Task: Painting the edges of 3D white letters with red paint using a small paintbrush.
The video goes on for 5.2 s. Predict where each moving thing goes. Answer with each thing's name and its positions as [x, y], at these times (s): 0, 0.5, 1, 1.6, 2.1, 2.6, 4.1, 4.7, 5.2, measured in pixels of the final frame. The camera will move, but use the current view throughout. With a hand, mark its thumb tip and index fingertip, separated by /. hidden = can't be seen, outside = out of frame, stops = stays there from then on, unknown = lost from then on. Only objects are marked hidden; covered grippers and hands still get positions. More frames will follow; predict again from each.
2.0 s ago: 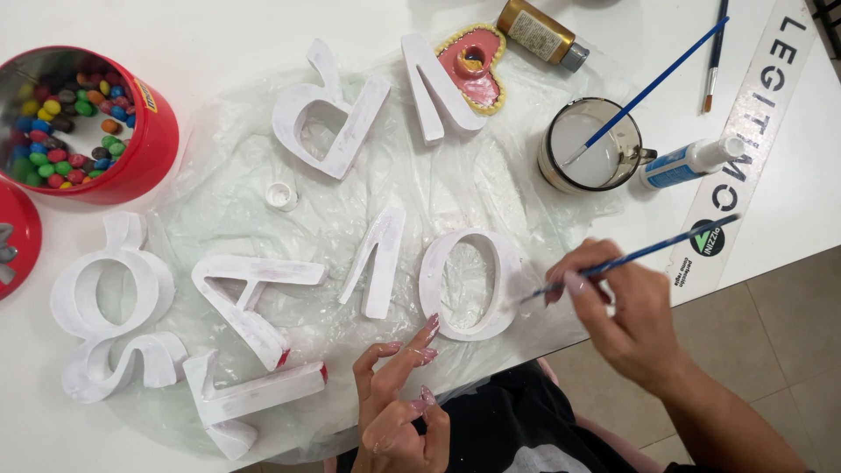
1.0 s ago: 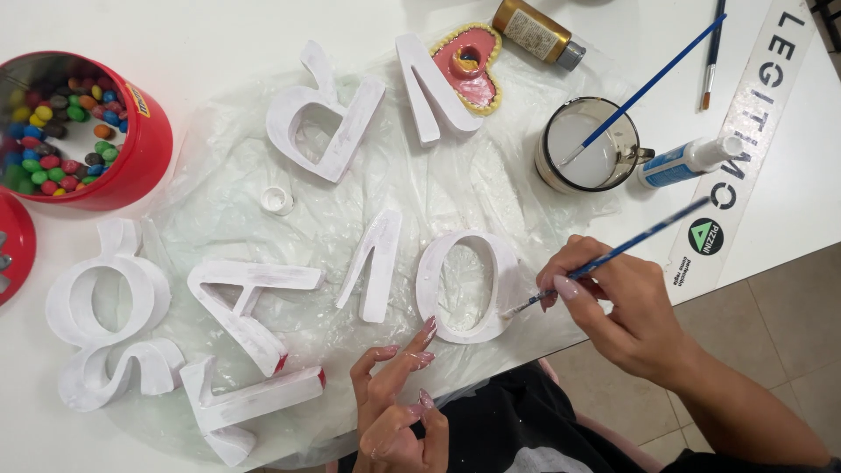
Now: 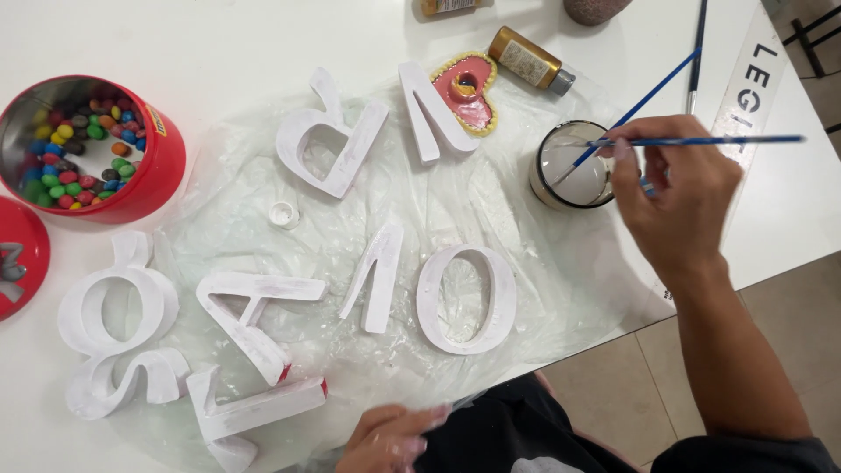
blue paint-stained paintbrush: [683, 141] [655, 333] [597, 379] [613, 373] [609, 397] [607, 337] [633, 357] [584, 272] [500, 212]
left hand: [386, 456]/[403, 468] [404, 448]/[407, 444] [401, 435]/[399, 443] [389, 435]/[391, 463] stops
right hand: [617, 136]/[613, 140] [607, 287]/[583, 281] [553, 352]/[540, 330] [567, 342]/[550, 338] [576, 366]/[555, 357] [561, 312]/[540, 296] [568, 323]/[544, 319] [567, 267]/[546, 255] [481, 224]/[474, 243]

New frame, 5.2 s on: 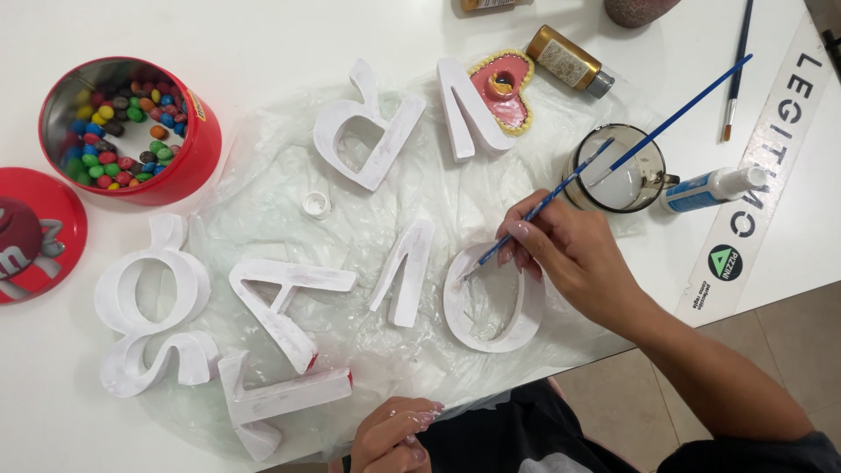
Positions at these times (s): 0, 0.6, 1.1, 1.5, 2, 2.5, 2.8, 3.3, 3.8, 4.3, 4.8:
blue paint-stained paintbrush: [536, 210] [570, 208] [635, 205] [749, 261] [798, 208] [747, 276] [724, 305] [531, 337] [532, 343] [448, 258] [516, 186]
white 3D letter O: [493, 297] [493, 297] [493, 297] [493, 297] [493, 297] [493, 297] [493, 297] [487, 293] [499, 292] [447, 294] [476, 249]
left hand: [407, 432]/[412, 453] [414, 430]/[414, 455] [416, 431]/[414, 457] [415, 429]/[424, 426] [425, 405]/[441, 398] [420, 433]/[417, 447] [412, 446]/[419, 465] [411, 459]/outside [395, 466]/outside outside [390, 472]/outside
right hand: [516, 221]/[506, 241] [550, 211]/[540, 220] [599, 206]/[586, 216] [704, 235]/[694, 240] [762, 190]/[748, 195] unknown

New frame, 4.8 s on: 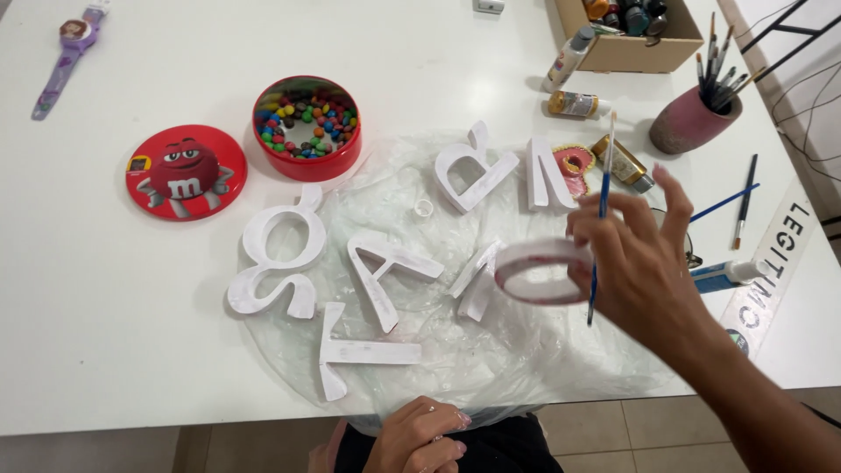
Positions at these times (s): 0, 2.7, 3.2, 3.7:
blue paint-stained paintbrush: [602, 217] hidden [661, 262] [662, 264]
white 3D letter O: [544, 272] [564, 272] stops
left hand: [446, 435]/[454, 446] [512, 401]/[536, 385] [522, 411]/[537, 389] [530, 422]/[539, 393]

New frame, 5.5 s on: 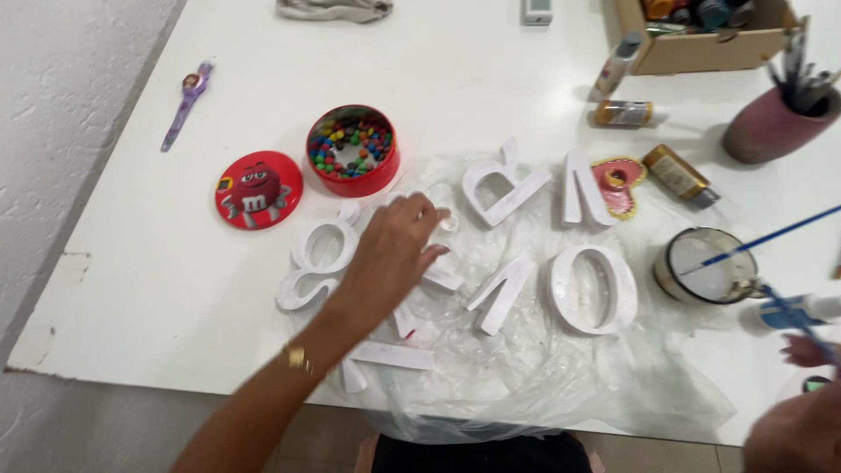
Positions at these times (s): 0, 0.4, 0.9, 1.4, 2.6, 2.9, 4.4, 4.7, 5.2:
blue paint-stained paintbrush: [804, 328] [783, 416] [709, 464] outside outside outside [654, 425] [511, 441] [529, 415]
small white paint cap: [448, 222] [452, 220] [590, 359] [614, 378] [616, 385] [623, 386] [615, 377] stops
left hand: [444, 254]/[450, 218] [459, 242]/[466, 218] [567, 361]/[592, 339] [602, 371]/[614, 359] [611, 380]/[625, 365] [617, 376]/[631, 368] [481, 432]/[462, 397] [363, 434]/[336, 433] [358, 413]/[337, 398]
right hand: [801, 359]/[778, 357] [818, 446]/[788, 412] outside/[686, 446] [726, 467]/[685, 446] [730, 467]/[700, 446] outside/[694, 456] [644, 445]/[607, 435] [520, 465]/[513, 441] [529, 436]/[528, 420]

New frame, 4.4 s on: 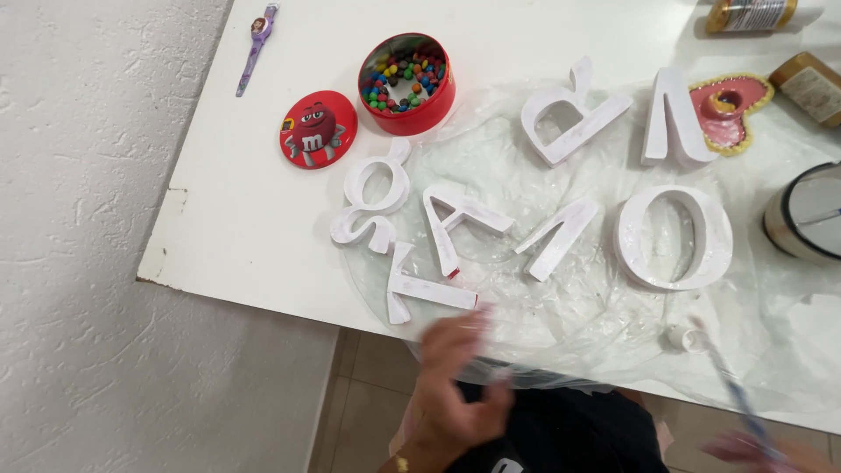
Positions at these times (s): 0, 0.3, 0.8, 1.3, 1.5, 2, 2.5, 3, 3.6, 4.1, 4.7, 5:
blue paint-stained paintbrush: [738, 401] [552, 389] [572, 364] [607, 378] [613, 379] [564, 353] [548, 371] [554, 365] [652, 340] [668, 334] [687, 314] [710, 322]
white 3D letter A: [455, 221] [455, 221] [455, 221] [450, 226] [451, 221] [466, 213] [467, 212] [467, 211] [468, 216] [475, 229] [481, 229] [486, 230]
left hand: [515, 372]/[496, 335] [400, 361]/[373, 356] [397, 341]/[375, 324] [426, 244]/[448, 248] [427, 241]/[450, 244] [473, 253]/[483, 237] [469, 242]/[484, 236] [471, 247]/[487, 237] [482, 253]/[491, 244] [473, 256]/[498, 258] [482, 250]/[502, 261] [501, 245]/[504, 267]
right hand: [721, 419]/[676, 405] [559, 413]/[554, 389] [570, 384]/[569, 368] [601, 382]/[601, 374] [613, 382]/[613, 377] [598, 378]/[569, 351] [574, 402]/[553, 369] [584, 400]/[570, 369] [655, 344]/[630, 331] [678, 324]/[652, 321] [690, 315]/[665, 312] [693, 313]/[663, 310]

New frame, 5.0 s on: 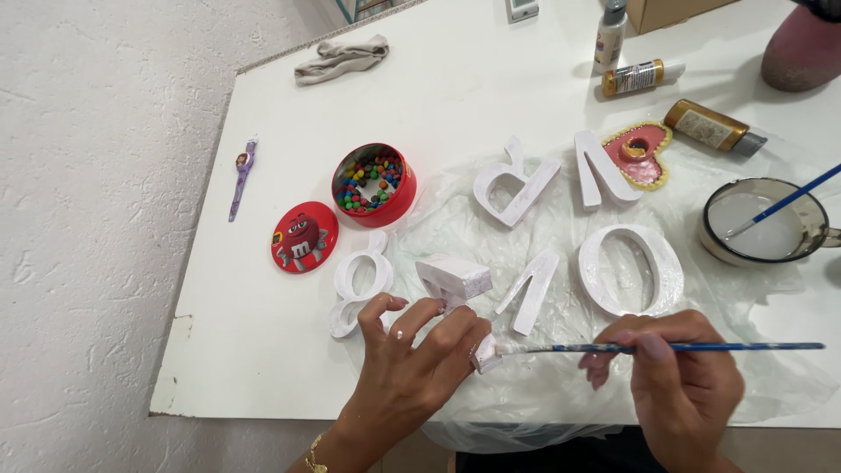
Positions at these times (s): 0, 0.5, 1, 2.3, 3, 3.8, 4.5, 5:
blue paint-stained paintbrush: [657, 347] [649, 321] [641, 323] [670, 366] [663, 337] [746, 397] [742, 396] [485, 394]
white 3D letter A: [456, 302] [467, 301] [467, 300] [464, 303] [460, 301] [415, 241] [424, 244] [396, 260]
left hand: [467, 315]/[474, 335] [473, 316]/[482, 332] [479, 319]/[483, 335] [466, 324]/[485, 330] [461, 322]/[479, 328] [409, 261]/[424, 254] [401, 270]/[442, 233] [366, 297]/[375, 256]
right hand: [640, 343]/[618, 344] [642, 314]/[615, 324] [651, 315]/[624, 324] [652, 354]/[614, 357] [667, 331]/[633, 340] [840, 409]/[778, 403] [821, 410]/[765, 399] [481, 386]/[461, 363]

